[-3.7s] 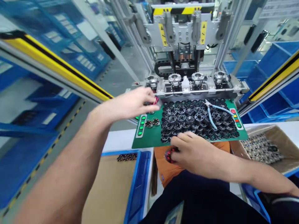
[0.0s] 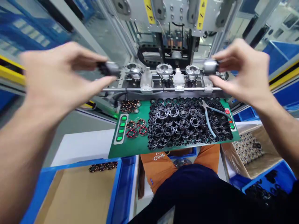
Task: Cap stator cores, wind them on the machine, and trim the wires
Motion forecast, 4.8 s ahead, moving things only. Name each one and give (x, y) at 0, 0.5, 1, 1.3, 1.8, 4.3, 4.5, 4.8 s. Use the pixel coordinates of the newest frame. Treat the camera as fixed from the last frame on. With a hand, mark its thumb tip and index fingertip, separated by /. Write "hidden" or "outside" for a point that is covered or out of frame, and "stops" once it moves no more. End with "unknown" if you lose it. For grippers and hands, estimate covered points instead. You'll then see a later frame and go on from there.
black-capped stator core: (108, 68) (126, 60) (131, 65) (133, 66) (135, 67) stops
black-capped stator core: (211, 67) (167, 64) (166, 64) (165, 68) stops
black-capped stator core: hidden hidden hidden hidden hidden hidden (164, 80) (195, 62)
black-capped stator core: hidden hidden hidden hidden hidden (256, 116) (251, 81) (224, 66)
left hand: (124, 81)/(107, 59) (128, 57)/(122, 56) (131, 60)/(126, 58) (137, 76)/(131, 62) (160, 113)/(158, 95) unknown
right hand: (208, 77)/(210, 63) (162, 71)/(165, 62) (165, 71)/(165, 61) (165, 83)/(161, 65) (169, 108)/(166, 98) (246, 119)/(251, 111) (240, 88)/(242, 76) (215, 68)/(218, 64)

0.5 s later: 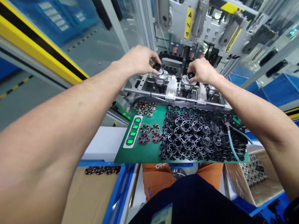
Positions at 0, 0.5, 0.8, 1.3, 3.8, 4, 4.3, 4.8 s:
black-capped stator core: (158, 68) (160, 73) (162, 74) (164, 76) stops
black-capped stator core: hidden hidden hidden hidden hidden (202, 97) (219, 81) (212, 83)
black-capped stator core: hidden hidden hidden hidden (276, 144) (277, 111) (243, 89) (236, 89)
left hand: (162, 66)/(154, 63) (163, 69)/(157, 66) (164, 84)/(160, 70) (186, 126)/(186, 107) unknown
right hand: (185, 82)/(189, 75) (186, 83)/(188, 74) (184, 93)/(184, 76) (193, 122)/(191, 110) (261, 143)/(266, 136) (260, 113)/(263, 102) (233, 88)/(236, 85) (227, 92)/(229, 87)

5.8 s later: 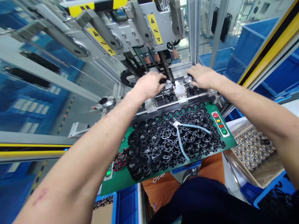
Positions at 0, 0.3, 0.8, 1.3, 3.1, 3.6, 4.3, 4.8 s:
red-wound stator: (120, 163) (120, 163) (120, 163) (120, 163) hidden hidden (199, 186) (208, 176)
left hand: (164, 85)/(164, 76) (167, 92)/(164, 79) (110, 107)/(107, 98) (113, 107)/(107, 99) unknown
right hand: (187, 80)/(186, 70) (192, 85)/(186, 74) (194, 84)/(188, 75) (198, 83)/(192, 74) unknown

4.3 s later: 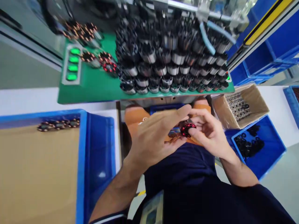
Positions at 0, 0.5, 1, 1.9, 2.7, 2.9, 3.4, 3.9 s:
red-wound stator: (186, 129) (194, 124) (196, 121) (192, 133) (180, 134) (177, 134) (181, 132) (186, 135)
left hand: (190, 134)/(196, 105) (175, 132)/(179, 132) (171, 130)/(173, 128) (178, 122)/(179, 122) unknown
right hand: (185, 134)/(184, 112) (183, 123)/(181, 115) (182, 116)/(180, 112) (180, 127)/(177, 115) (181, 123)/(182, 120) (192, 109)/(192, 109) (179, 121)/(179, 119) (178, 120)/(177, 121)

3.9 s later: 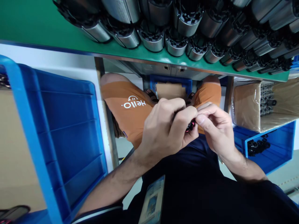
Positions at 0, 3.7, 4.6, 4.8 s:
red-wound stator: (190, 124) outside (141, 123) (182, 117)
left hand: (198, 122)/(197, 115) outside (171, 126)/(135, 96) (196, 137)/(164, 96)

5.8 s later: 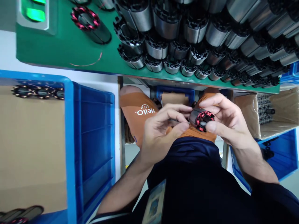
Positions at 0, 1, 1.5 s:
red-wound stator: (202, 119) (195, 131) (195, 128)
left hand: (191, 121)/(187, 124) (203, 144)/(194, 117) (203, 136)/(199, 108)
right hand: (201, 136)/(198, 109) (191, 142)/(187, 112) (202, 129)/(204, 119)

